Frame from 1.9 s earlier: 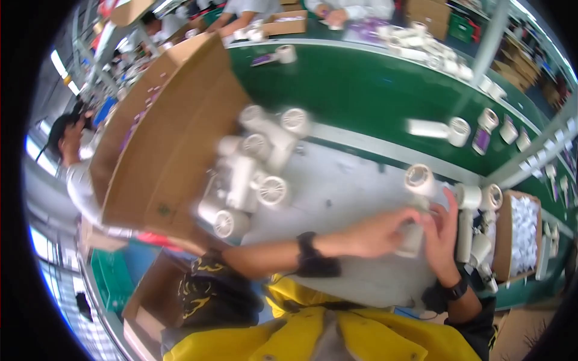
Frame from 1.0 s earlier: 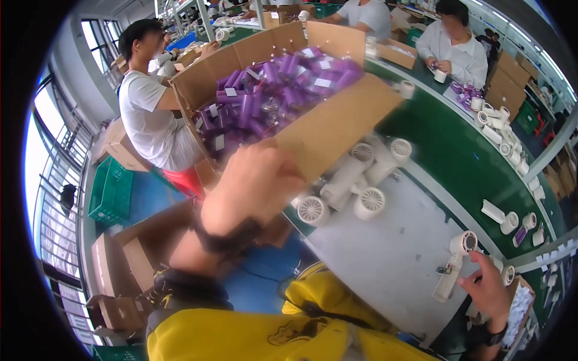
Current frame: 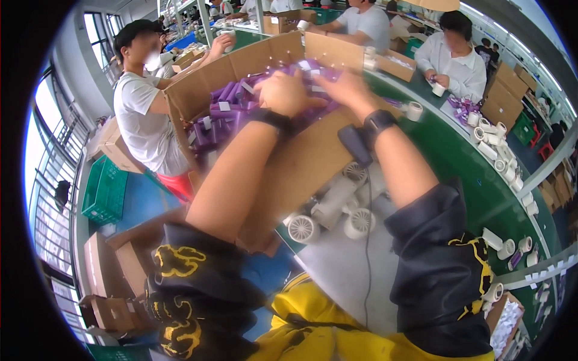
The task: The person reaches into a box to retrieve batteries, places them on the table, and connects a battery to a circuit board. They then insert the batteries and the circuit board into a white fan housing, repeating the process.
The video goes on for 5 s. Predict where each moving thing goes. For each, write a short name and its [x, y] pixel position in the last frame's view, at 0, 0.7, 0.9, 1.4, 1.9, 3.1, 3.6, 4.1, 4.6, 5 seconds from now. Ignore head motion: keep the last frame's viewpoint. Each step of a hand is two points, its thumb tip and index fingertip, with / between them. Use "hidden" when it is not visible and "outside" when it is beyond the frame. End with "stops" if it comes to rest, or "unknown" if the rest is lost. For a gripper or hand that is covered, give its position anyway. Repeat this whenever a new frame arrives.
cardboard box flap: [307, 171] [310, 184] [311, 184] [319, 181] [325, 183] [320, 192] [312, 190] [312, 187] [291, 168] [303, 159]
bunch of purple batteries: hidden [324, 92] [330, 89] [333, 87] [336, 82] [338, 82] [339, 61] [357, 64] [423, 92] [423, 198]
left hand: [328, 107]/[295, 72] [334, 99]/[307, 61] [337, 105]/[315, 66] [340, 107]/[319, 64] [348, 95]/[327, 52] [348, 84]/[336, 52] [347, 70]/[338, 47] [367, 67]/[359, 40] [454, 115]/[432, 78] [435, 209]/[427, 183]
right hand: [312, 78]/[343, 67] [320, 64]/[336, 70] [321, 62]/[329, 67] [328, 63]/[323, 75] [336, 60]/[327, 69] [340, 49]/[328, 54] [353, 44]/[339, 45] [374, 45]/[350, 39] [447, 78]/[426, 76] [442, 176]/[424, 176]

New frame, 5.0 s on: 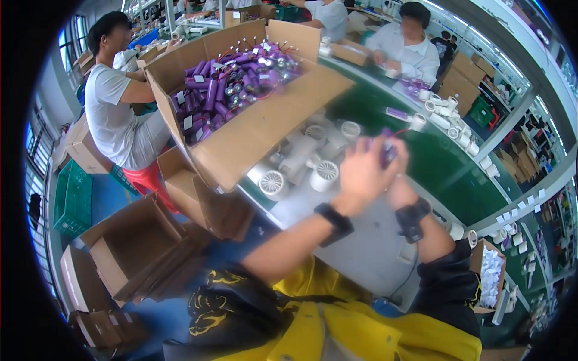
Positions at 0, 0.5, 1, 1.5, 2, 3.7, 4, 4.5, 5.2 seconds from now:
cardboard box flap: [271, 125] [271, 125] [287, 108] [268, 103] [296, 92] stops
bunch of purple batteries: [383, 152] [364, 179] [354, 172] stops
purple battery pack: hidden hidden hidden hidden [423, 235] [409, 247] [418, 252] stops
small circuit board: hidden [401, 230] [401, 230] [401, 230] [401, 230] [392, 221] [396, 225] [404, 229] [399, 225]
left hand: [396, 161]/[385, 139] [373, 187]/[363, 160] [311, 76]/[291, 49] [266, 70]/[269, 58] [396, 230]/[406, 222] [386, 239]/[394, 232] [390, 243]/[395, 236] [393, 240]/[395, 238] [386, 239]/[398, 233]
right hand: [398, 135]/[382, 136] [362, 152]/[355, 160] [375, 167]/[377, 150] [443, 191]/[446, 168] [405, 234]/[414, 229] [394, 248]/[406, 238] [403, 246]/[412, 242] [399, 246]/[405, 239] [397, 248]/[401, 238]

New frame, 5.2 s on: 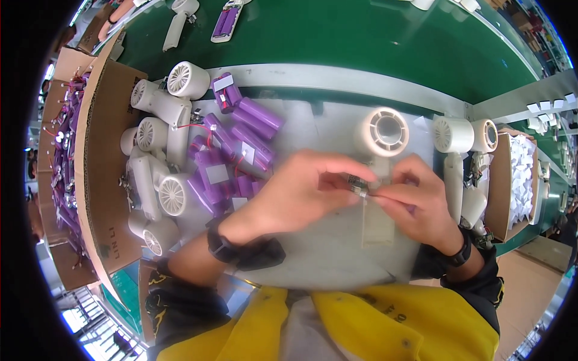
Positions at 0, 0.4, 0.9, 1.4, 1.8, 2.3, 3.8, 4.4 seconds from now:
purple battery pack: [409, 204] [411, 196] [409, 194] stops
small circuit board: [358, 184] [362, 187] [356, 188] [359, 180] [360, 178] [363, 179] [382, 177] [385, 179]
left hand: [352, 201]/[369, 182] [357, 203]/[364, 192] [353, 204]/[367, 187] [355, 201]/[367, 171] [353, 201]/[360, 175] [352, 193]/[368, 172] [358, 188]/[374, 174] [359, 192]/[376, 178]
right hand: [378, 200]/[376, 189] [375, 196]/[377, 189] [376, 199]/[375, 191] [380, 194]/[376, 185] [377, 195]/[377, 188] [374, 200]/[370, 190] [374, 186]/[383, 163] [376, 189]/[384, 165]

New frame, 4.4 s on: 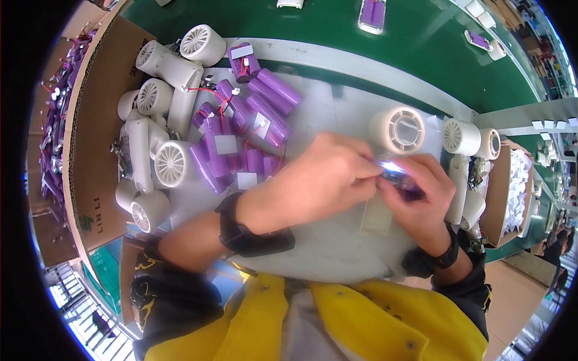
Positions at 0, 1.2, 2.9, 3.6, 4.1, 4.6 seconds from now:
purple battery pack: [409, 188] [412, 191] [411, 197] [412, 197] [415, 183] [418, 179]
small circuit board: [391, 171] [388, 176] [385, 171] [386, 173] [387, 178] [382, 163]
white fan housing: [388, 165] [384, 166] [386, 166] [386, 166] [384, 168] [374, 154]
left hand: [364, 181]/[383, 169] [370, 175]/[384, 153] [365, 167]/[384, 153] [366, 166]/[383, 154] [368, 169]/[393, 166] [367, 160]/[390, 153]
right hand: [379, 180]/[391, 157] [391, 184]/[392, 170] [392, 182]/[397, 172] [391, 183]/[396, 171] [391, 181]/[403, 169] [407, 196]/[414, 158]

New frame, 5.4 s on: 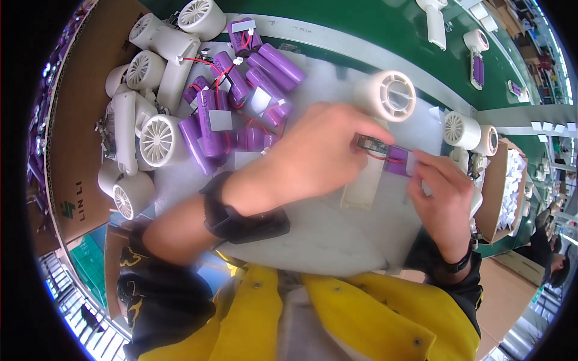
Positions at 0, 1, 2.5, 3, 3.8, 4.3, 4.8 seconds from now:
purple battery pack: [403, 162] [418, 167] [415, 162] [415, 162] [415, 162] [406, 159] [405, 156]
small circuit board: [372, 144] [404, 149] [401, 147] [399, 145] [394, 146] [376, 140] [372, 141]
white fan housing: [375, 137] [398, 142] [397, 142] [394, 141] [390, 140] [377, 133] [375, 134]
white fan housing: [434, 20] [434, 20] [480, 58] [455, 56] [419, 65] [421, 73] [421, 73]
left hand: [356, 149]/[385, 139] [386, 148]/[409, 138] [381, 150]/[408, 140] [377, 146]/[403, 136] [373, 147]/[400, 139] [359, 145]/[388, 134] [359, 148]/[386, 133]
right hand: [413, 175]/[416, 168] [443, 168]/[442, 160] [470, 63]/[483, 58] [458, 70]/[455, 37] [426, 80]/[426, 56] [403, 176]/[402, 135] [410, 186]/[410, 136]

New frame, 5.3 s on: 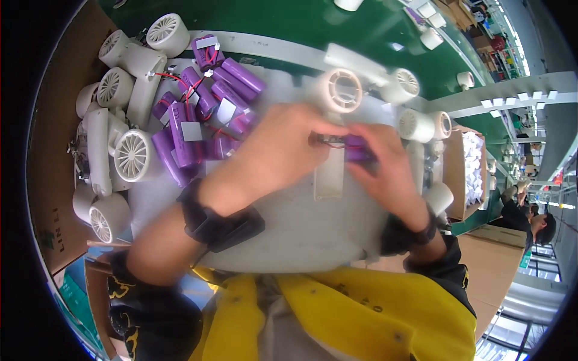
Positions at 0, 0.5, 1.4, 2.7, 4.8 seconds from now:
purple battery pack: [360, 149] [371, 189] [366, 196] [338, 184] [343, 177]
left hand: [319, 146]/[341, 128] [314, 155]/[339, 134] [312, 164]/[341, 139] [314, 154]/[346, 136] [342, 150]/[339, 131]
right hand: [352, 167]/[350, 126] [366, 196]/[359, 138] [383, 237]/[351, 162] [343, 207]/[347, 177] [344, 193]/[341, 153]

